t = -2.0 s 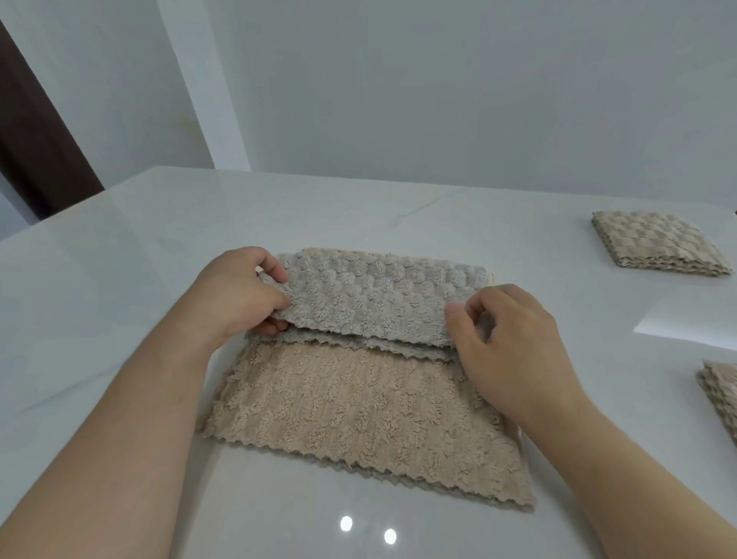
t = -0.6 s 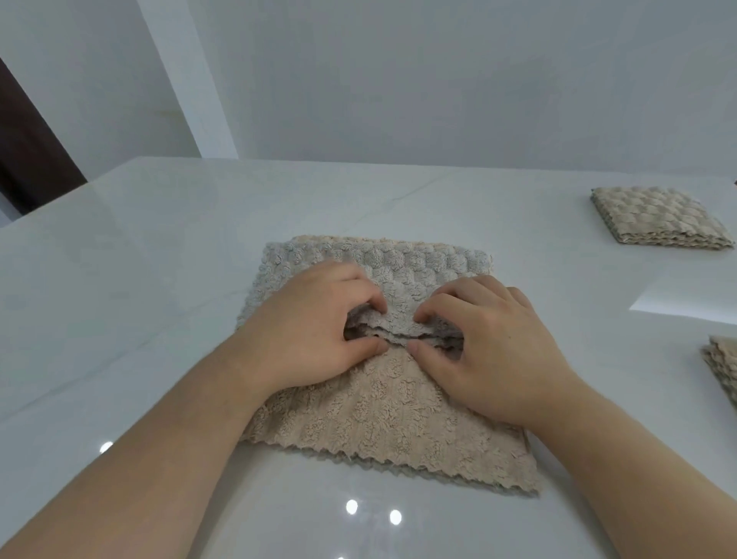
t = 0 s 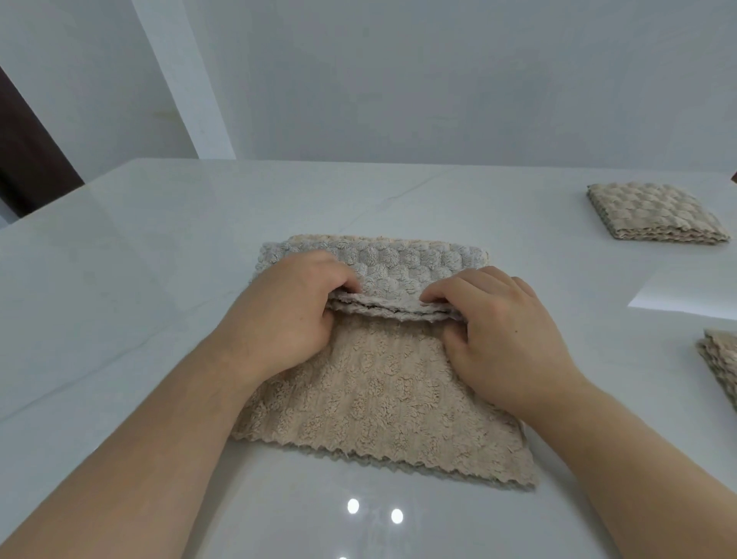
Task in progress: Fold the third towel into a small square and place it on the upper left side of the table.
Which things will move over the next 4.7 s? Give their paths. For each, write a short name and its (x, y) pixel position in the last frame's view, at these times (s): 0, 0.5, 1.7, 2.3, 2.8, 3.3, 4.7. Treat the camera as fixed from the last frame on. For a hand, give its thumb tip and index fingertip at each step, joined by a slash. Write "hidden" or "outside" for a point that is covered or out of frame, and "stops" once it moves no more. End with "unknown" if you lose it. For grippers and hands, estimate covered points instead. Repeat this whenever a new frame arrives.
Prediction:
grey textured towel: (378, 277) (383, 270) (391, 252) (395, 283) (394, 284) (395, 285) (398, 290)
left hand: (323, 308)/(360, 291) (287, 306)/(316, 287) (282, 211)/(286, 224) (309, 275)/(283, 256) (308, 277)/(285, 281) (300, 281)/(321, 251) (305, 233)/(280, 222)
right hand: (456, 319)/(429, 299) (471, 311)/(461, 293) (535, 241)/(499, 257) (494, 291)/(484, 259) (491, 270)/(483, 259) (493, 288)/(481, 261) (495, 247)/(514, 208)

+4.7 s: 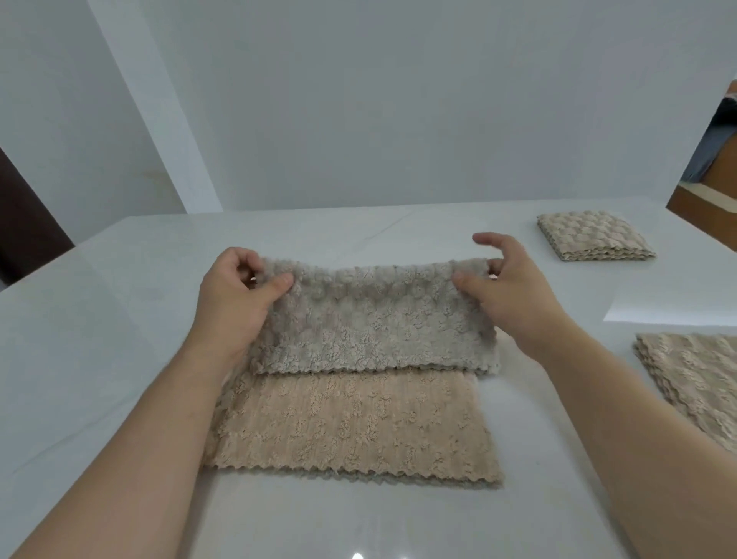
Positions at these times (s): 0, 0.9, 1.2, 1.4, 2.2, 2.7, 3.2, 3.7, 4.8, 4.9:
grey textured towel: (375, 319) (386, 276) (382, 263) (381, 263) (400, 270) (396, 270) (380, 264) (376, 273) (394, 227) (395, 222)
left hand: (290, 276)/(267, 269) (332, 248)/(325, 227) (348, 217)/(320, 230) (373, 212)/(341, 222) (397, 211)/(392, 209) (379, 205)/(379, 209) (371, 201)/(368, 204) (385, 215)/(345, 201) (383, 251)/(405, 176) (391, 257)/(413, 173)
right hand: (454, 276)/(467, 242) (486, 232)/(472, 243) (481, 229)/(452, 232) (420, 240)/(445, 231) (412, 215)/(417, 212) (402, 210)/(408, 223) (398, 251)/(407, 251) (385, 258)/(377, 250) (414, 227)/(407, 239) (424, 220)/(413, 228)

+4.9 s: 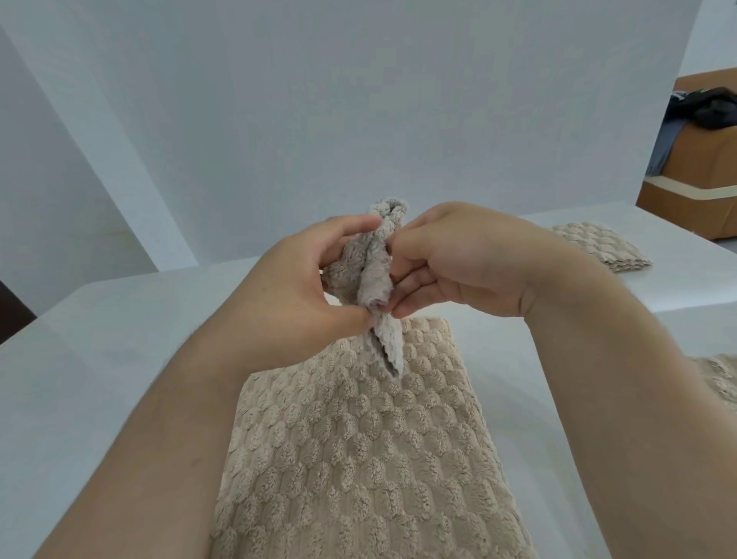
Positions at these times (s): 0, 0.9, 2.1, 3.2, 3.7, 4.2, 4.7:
grey textured towel: (371, 280) (348, 307) (390, 312) (381, 309) (366, 288) (353, 273) (348, 277)
left hand: (372, 321)/(384, 221) (322, 273)/(349, 240) (345, 305)/(337, 293) (339, 283)/(317, 280) (317, 253)/(319, 245) (292, 206)/(296, 232) (290, 221)/(281, 231)
right hand: (404, 273)/(393, 285) (389, 280)/(390, 245) (392, 272)/(417, 254) (404, 265)/(435, 259) (396, 246)/(419, 241) (392, 193)/(386, 216) (391, 199)/(401, 217)

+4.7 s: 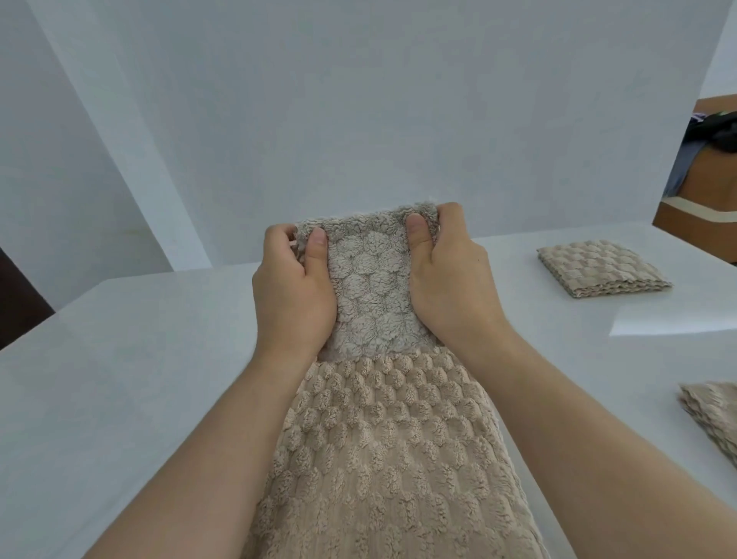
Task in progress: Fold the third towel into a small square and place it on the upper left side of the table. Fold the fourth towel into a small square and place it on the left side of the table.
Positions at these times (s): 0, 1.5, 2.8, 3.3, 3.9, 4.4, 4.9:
left hand: (317, 228)/(307, 237) (356, 273)/(352, 251) (355, 273)/(348, 262) (354, 274)/(338, 264) (346, 265)/(326, 262) (340, 301)/(324, 279) (306, 377)/(282, 356)
right hand: (418, 211)/(426, 228) (398, 267)/(391, 250) (380, 270)/(387, 257) (381, 271)/(392, 257) (389, 257)/(406, 251) (389, 288)/(396, 271) (464, 357)/(462, 339)

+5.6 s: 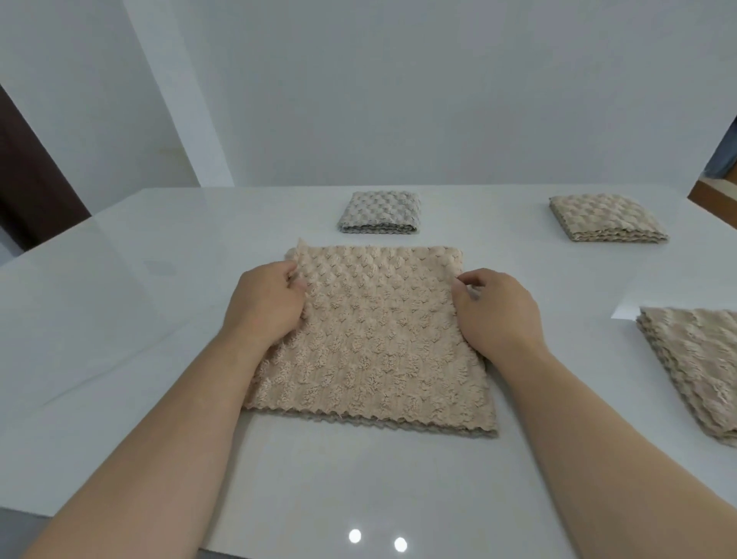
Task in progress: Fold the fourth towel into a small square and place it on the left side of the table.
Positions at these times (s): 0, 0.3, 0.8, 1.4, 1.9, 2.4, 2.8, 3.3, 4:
beige textured towel: (378, 326) (376, 329) (374, 328) (368, 327) (367, 320) (360, 339) (361, 339) (369, 350) (363, 358)
left hand: (298, 277)/(297, 261) (292, 280)/(298, 265) (299, 285)/(301, 266) (288, 273)/(285, 261) (267, 244)/(279, 261) (277, 250)/(277, 262) (294, 300)/(301, 275) (279, 334)/(308, 292) (266, 382)/(314, 318)
right hand: (461, 277)/(457, 281) (458, 280)/(452, 272) (443, 281)/(430, 268) (415, 314)/(402, 312) (456, 296)/(429, 292) (446, 249)/(454, 311) (432, 273)/(445, 310) (455, 339)/(428, 331) (443, 358)/(418, 345)

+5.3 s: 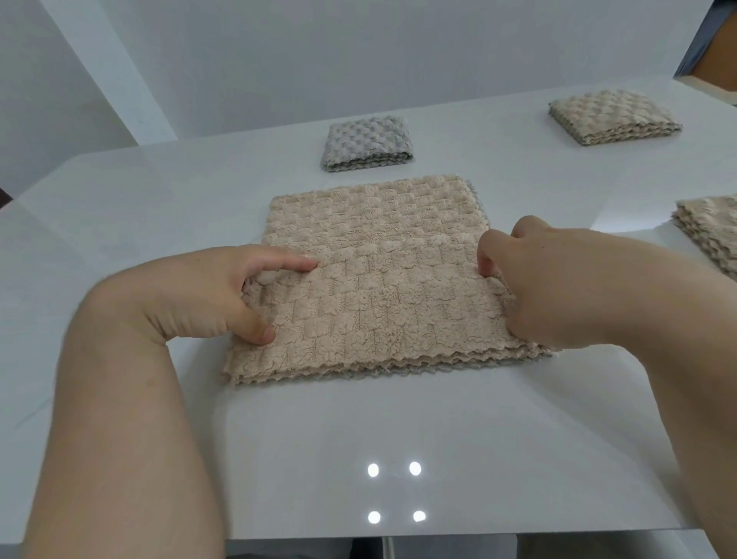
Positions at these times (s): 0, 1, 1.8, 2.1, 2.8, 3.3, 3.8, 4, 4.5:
beige textured towel: (383, 302) (386, 296) (388, 300) (396, 303) (378, 205) (373, 171) (358, 164) (370, 170) (376, 175)
left hand: (276, 351)/(325, 274) (374, 256)/(355, 224) (290, 266)/(277, 262) (310, 280)/(303, 260) (316, 142)/(287, 118) (318, 123)/(316, 107) (345, 88)/(347, 75) (346, 79)/(353, 67) (338, 81)/(355, 68)
right hand: (517, 305)/(486, 269) (401, 264)/(410, 229) (437, 252)/(455, 244) (435, 257)/(450, 238) (420, 154)/(443, 143) (409, 101)/(396, 105) (410, 113)/(380, 113) (375, 107)/(389, 120) (380, 106)/(402, 123)

